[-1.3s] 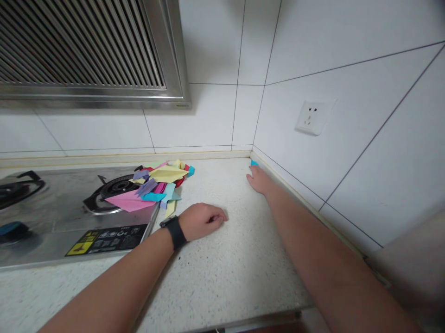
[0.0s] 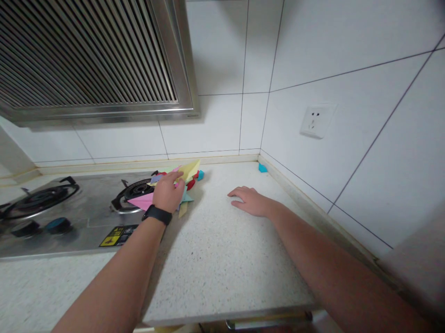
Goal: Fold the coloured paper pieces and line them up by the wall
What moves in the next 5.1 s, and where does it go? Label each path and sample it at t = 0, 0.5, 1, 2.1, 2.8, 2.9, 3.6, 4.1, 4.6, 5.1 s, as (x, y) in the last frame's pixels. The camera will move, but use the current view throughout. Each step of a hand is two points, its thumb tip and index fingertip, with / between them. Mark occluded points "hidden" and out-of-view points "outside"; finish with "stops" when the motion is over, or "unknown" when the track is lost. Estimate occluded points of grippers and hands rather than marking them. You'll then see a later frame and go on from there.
yellow paper airplane: (188, 171) (220, 186) (227, 189) (225, 195) (219, 188) (221, 184) (220, 181) (224, 180) stops
left hand: (182, 180)/(185, 174) (205, 183)/(209, 182) (221, 199)/(219, 200) (214, 189)/(215, 196) (216, 194)/(213, 188) (215, 191)/(212, 187) (219, 193)/(220, 188) (219, 196)/(219, 190) (220, 197)/(219, 190) (209, 185)/(210, 180)
right hand: (233, 203)/(229, 197) (232, 190)/(228, 188) (233, 184)/(232, 186) (234, 181)/(236, 187) (228, 190)/(225, 189) (230, 189)/(225, 187) (235, 191)/(229, 181) (235, 182)/(242, 169) (225, 193)/(220, 181) (232, 185)/(228, 176)

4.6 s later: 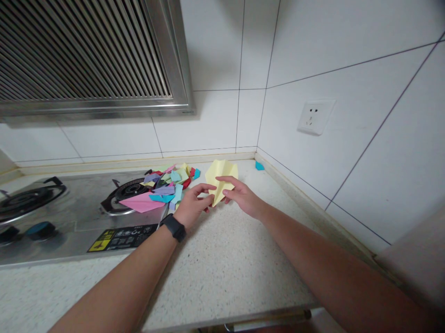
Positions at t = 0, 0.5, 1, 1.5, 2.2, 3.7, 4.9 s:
yellow paper airplane: (221, 178) (224, 178) (226, 183) (219, 189) (220, 188) (219, 185) (219, 183)
left hand: (217, 196)/(216, 189) (206, 184)/(207, 179) (210, 187)/(216, 194) (217, 193)/(216, 196) (220, 201)/(219, 190) (223, 203)/(218, 187) (220, 197)/(219, 188)
right hand: (223, 192)/(217, 180) (230, 184)/(225, 174) (234, 180)/(227, 177) (221, 195)/(216, 177) (222, 195)/(228, 168) (217, 196)/(221, 178) (219, 194)/(222, 178)

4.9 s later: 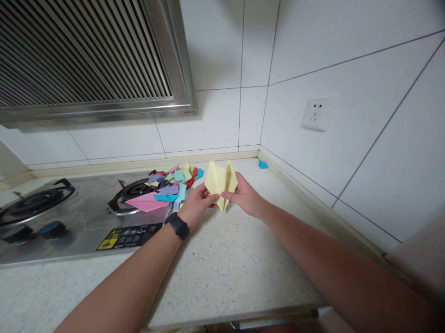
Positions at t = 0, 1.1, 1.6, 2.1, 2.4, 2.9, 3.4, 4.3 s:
yellow paper airplane: (222, 182) (223, 182) (223, 182) (223, 182) (222, 182) (219, 180) (219, 187) (264, 196)
left hand: (223, 196)/(222, 187) (227, 201)/(223, 190) (227, 203)/(225, 193) (225, 199)/(223, 192) (225, 198)/(226, 192) (219, 192)/(217, 186) (222, 197)/(222, 195) (220, 198)/(222, 198)
right hand: (222, 193)/(224, 177) (222, 194)/(226, 176) (220, 196)/(225, 178) (222, 193)/(227, 176) (222, 193)/(227, 176) (226, 186)/(226, 177) (226, 191)/(240, 164) (267, 185)/(258, 187)

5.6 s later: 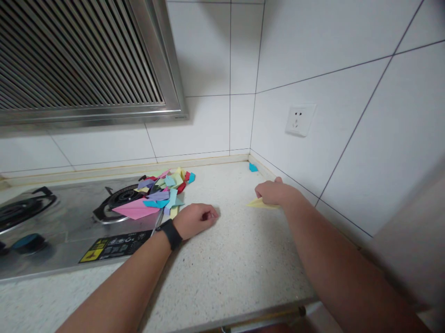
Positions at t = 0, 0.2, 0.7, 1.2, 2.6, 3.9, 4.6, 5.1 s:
yellow paper airplane: (263, 203) (262, 205) (269, 203) (276, 200) stops
pink paper airplane: (136, 209) (136, 209) (136, 209) (136, 209) hidden (212, 193) (212, 190) (210, 187)
left hand: (214, 220)/(217, 221) (214, 220)/(217, 221) (215, 220)/(217, 222) (208, 211)/(209, 213) unknown
right hand: (269, 199)/(261, 200) (269, 201)/(261, 202) (254, 204)/(247, 203) (238, 200)/(238, 199) (230, 209)/(230, 210) (215, 197)/(212, 196) (217, 193)/(215, 194) (220, 189)/(220, 190)

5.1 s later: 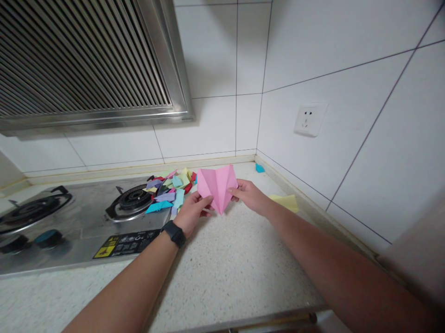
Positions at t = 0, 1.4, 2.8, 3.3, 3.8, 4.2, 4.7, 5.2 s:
pink paper airplane: (218, 188) (218, 192) (226, 190) (229, 186) (225, 187) (221, 188) stops
left hand: (214, 196)/(214, 195) (211, 194)/(211, 194) (213, 201)/(219, 193) (211, 196)/(212, 200) (206, 189)/(209, 200) (202, 187)/(204, 190) stops
right hand: (227, 190)/(227, 191) (229, 188)/(226, 184) (238, 184)/(236, 182) (242, 180)/(235, 183) (236, 183)/(237, 187) (234, 185)/(235, 187) (235, 182)/(235, 183) (236, 183)/(235, 182)

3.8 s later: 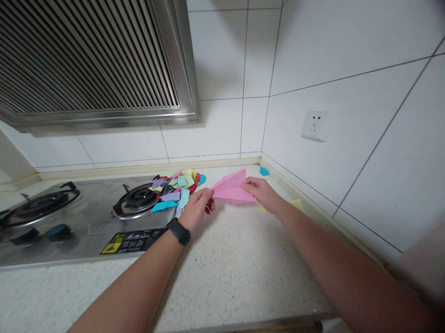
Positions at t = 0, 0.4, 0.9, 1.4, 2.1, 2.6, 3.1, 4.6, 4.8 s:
left hand: (213, 190)/(215, 201) (208, 188)/(209, 191) (208, 188)/(208, 188) (207, 188)/(207, 188) (203, 185)/(202, 187) (202, 184)/(203, 185) (202, 185)/(203, 184) (206, 186)/(205, 191) (209, 190)/(209, 188)

